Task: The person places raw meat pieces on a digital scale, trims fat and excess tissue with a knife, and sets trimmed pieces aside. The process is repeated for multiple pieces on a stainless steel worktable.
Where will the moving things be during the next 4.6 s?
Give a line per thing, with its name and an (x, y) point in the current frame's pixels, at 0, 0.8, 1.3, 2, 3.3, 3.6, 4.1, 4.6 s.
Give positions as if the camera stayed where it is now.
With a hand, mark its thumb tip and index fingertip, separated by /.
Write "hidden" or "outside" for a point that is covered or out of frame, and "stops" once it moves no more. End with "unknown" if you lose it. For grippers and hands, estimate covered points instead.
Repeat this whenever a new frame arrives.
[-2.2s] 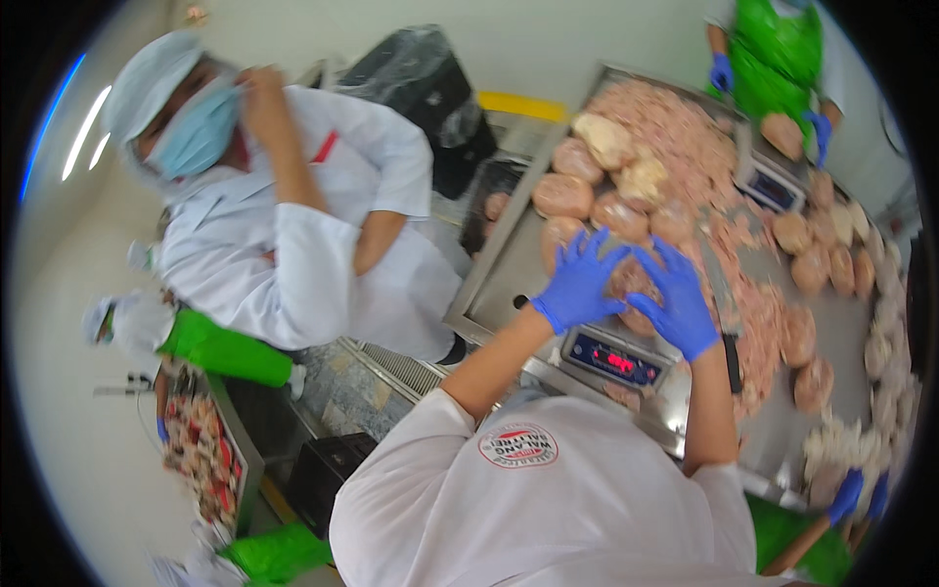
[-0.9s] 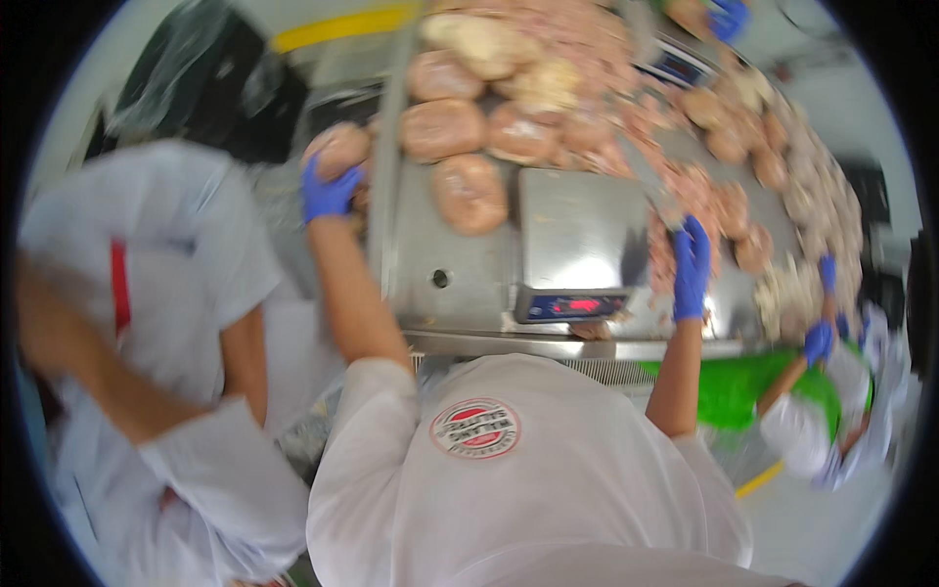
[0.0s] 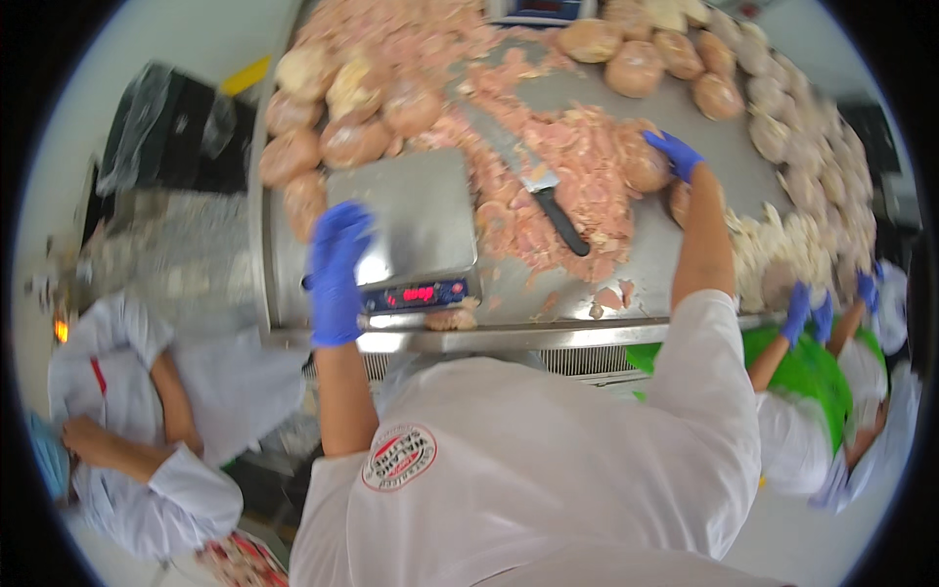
round meat piece with white fat cap: (641, 157) (609, 182) (398, 216) (393, 211) (398, 236) (395, 215) (390, 232) (390, 232)
long black-handled knife: (530, 170) (530, 170) (536, 175) (593, 151) (468, 171) (468, 127) (480, 136) (545, 172)
left hand: (354, 232)/(348, 209) (552, 269)/(528, 205) (388, 213)/(368, 182) (310, 207)/(311, 179) (395, 243)/(373, 192) (397, 240)/(357, 201) (354, 262)/(323, 237) (362, 283)/(343, 256)
right hand: (645, 132)/(641, 135) (653, 172)/(635, 152) (549, 218)/(547, 174) (565, 206)/(596, 165) (444, 205)/(453, 185) (444, 166)/(459, 151) (473, 197)/(491, 160) (548, 210)/(560, 180)

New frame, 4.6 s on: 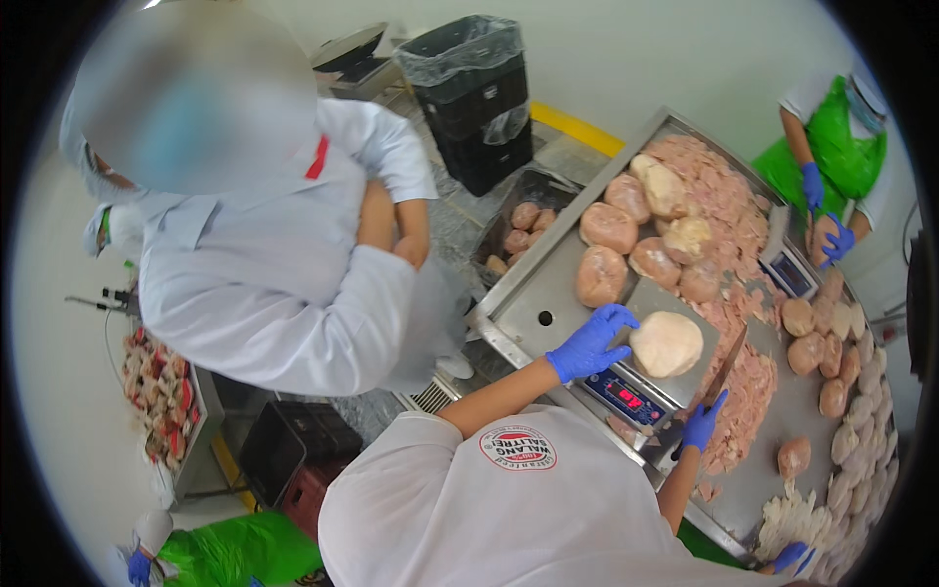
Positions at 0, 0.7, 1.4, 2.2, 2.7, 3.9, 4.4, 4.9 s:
round meat piece with white fat cap: (666, 345) (666, 345) (677, 345) (696, 340) (667, 327) (666, 314) stops
long black-handled knife: (719, 382) (760, 385) (748, 456) (724, 401) (707, 370) (703, 353) (704, 340) (704, 340)
left hand: (625, 354)/(635, 327) (581, 338)/(588, 319) (670, 345)/(683, 319) (699, 291)/(698, 258) (663, 334)/(642, 294) (682, 328)/(688, 283) (680, 335)/(688, 284) (682, 337)/(689, 289)
right hand: (703, 407)/(726, 393) (741, 410)/(763, 398) (728, 465)/(754, 458) (701, 429)/(739, 409) (682, 413)/(713, 381) (672, 410)/(698, 372) (683, 380)/(705, 344) (678, 386)/(700, 352)

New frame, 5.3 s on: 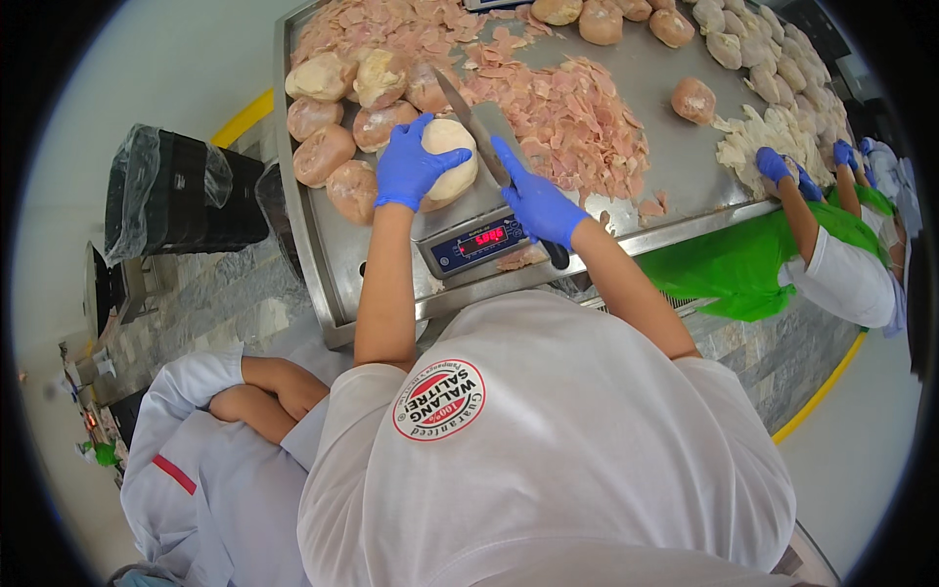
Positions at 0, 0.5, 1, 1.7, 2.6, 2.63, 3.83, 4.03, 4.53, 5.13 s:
long black-handled knife: (489, 151) (493, 166) (494, 151) (480, 133) (487, 152) (486, 155) (483, 132) (486, 152) (505, 142) (498, 158)
left hand: (467, 156)/(427, 116) (464, 154)/(433, 112) (454, 133)/(424, 117) (457, 132)/(425, 118) (449, 128)/(430, 120) (446, 128)/(430, 120) (438, 130)/(419, 125) (438, 131)/(418, 127) (448, 125)/(432, 112) (461, 130)/(442, 120)
right hand: (505, 185)/(494, 135) (506, 203)/(502, 158) (513, 190)/(507, 137) (503, 180)/(490, 128) (499, 185)/(494, 137) (505, 189)/(499, 142) (498, 170)/(493, 116) (501, 198)/(495, 144) (524, 184)/(519, 129) (513, 184)/(500, 133)

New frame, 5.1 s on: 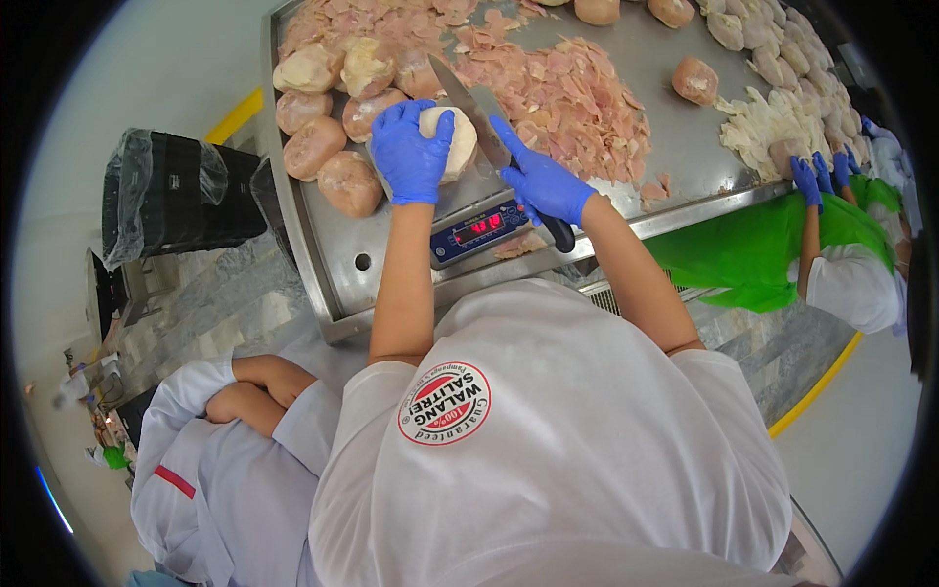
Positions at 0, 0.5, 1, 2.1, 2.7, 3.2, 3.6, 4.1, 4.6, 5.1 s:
long black-handled knife: (490, 142) (501, 150) (494, 131) (515, 95) (479, 123) (460, 121) (499, 120) (467, 124) (509, 117) (466, 113)
left hand: (451, 115)/(431, 105) (453, 135)/(415, 94) (451, 137)/(382, 107) (415, 136)/(349, 126) (439, 112)/(399, 103) (439, 112)/(403, 102) (417, 104)/(388, 88) (458, 119)/(408, 102) (434, 112)/(396, 92) (457, 115)/(409, 95)
right hand: (506, 169)/(492, 117) (526, 184)/(509, 132) (517, 176)/(507, 121) (550, 138)/(536, 84) (515, 169)/(493, 116) (493, 169)/(477, 120) (519, 165)/(511, 110) (492, 169)/(480, 113) (523, 161)/(517, 109) (488, 156)/(477, 104)

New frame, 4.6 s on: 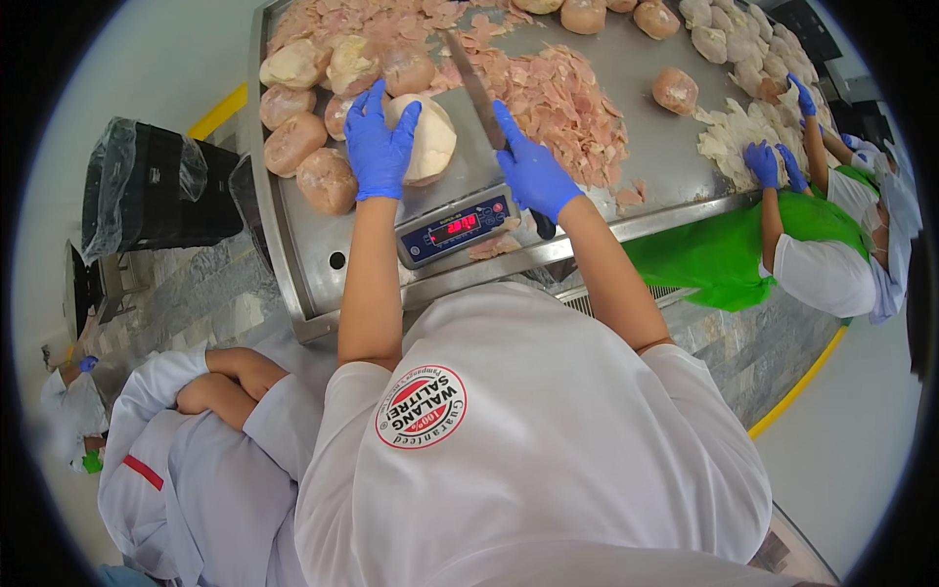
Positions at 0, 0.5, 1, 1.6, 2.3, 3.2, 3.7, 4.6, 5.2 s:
round meat piece with white fat cap: (418, 139) (421, 136) (428, 133) (410, 142) (420, 137) (423, 138) (426, 137) (433, 148) (435, 166)
long black-handled knife: (490, 117) (449, 112) (457, 119) (543, 108) (499, 126) (446, 110) (451, 109) (519, 143) (515, 144)
left hand: (418, 110)/(382, 90) (439, 114)/(394, 94) (438, 110)/(399, 94) (362, 87)/(303, 68) (429, 109)/(383, 86) (439, 116)/(398, 97) (441, 114)/(401, 96) (457, 129)/(415, 101) (460, 91)/(482, 48)
right hand: (501, 160)/(498, 110) (468, 154)/(459, 104) (474, 167)/(467, 115) (548, 143)/(560, 103) (517, 161)/(515, 111) (472, 157)/(454, 110) (470, 155)/(462, 106) (530, 177)/(535, 135) (529, 179)/(529, 132)

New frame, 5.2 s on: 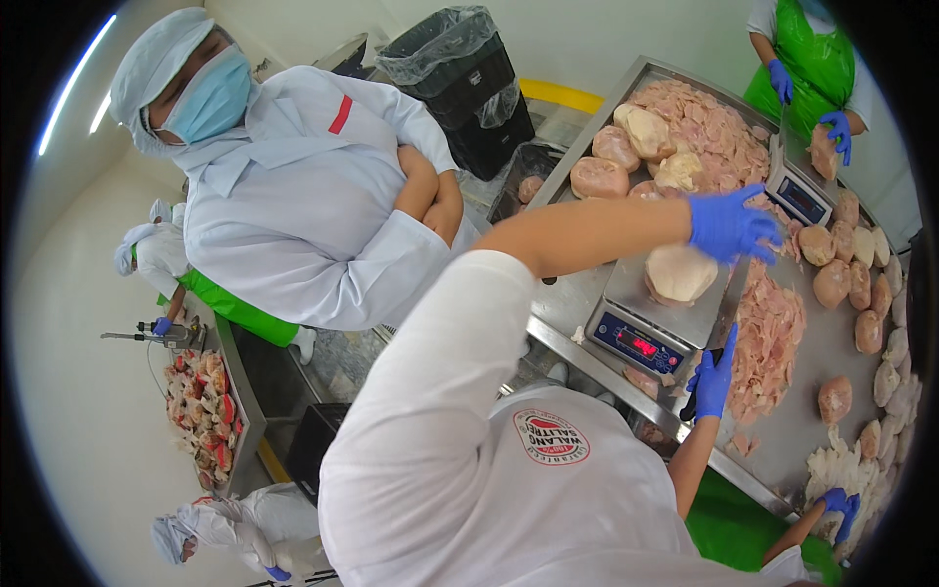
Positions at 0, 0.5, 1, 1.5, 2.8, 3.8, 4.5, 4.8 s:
long black-handled knife: (722, 323) (729, 327) (720, 300) (719, 263) (714, 280) (736, 330) (745, 323) (725, 287)
left hand: (731, 248)/(765, 234) (701, 213)/(690, 186) (706, 277)/(697, 231) (708, 276)/(698, 232) (714, 277)/(701, 237) (653, 232)/(649, 211) (704, 279)/(694, 233) (699, 295)/(699, 246)
right hand: (707, 355)/(736, 325) (716, 365)/(742, 330) (705, 353)/(731, 304) (709, 314)/(727, 266) (710, 315)/(724, 272) (722, 373)/(749, 336) (733, 358)/(757, 317) (717, 354)/(732, 303)

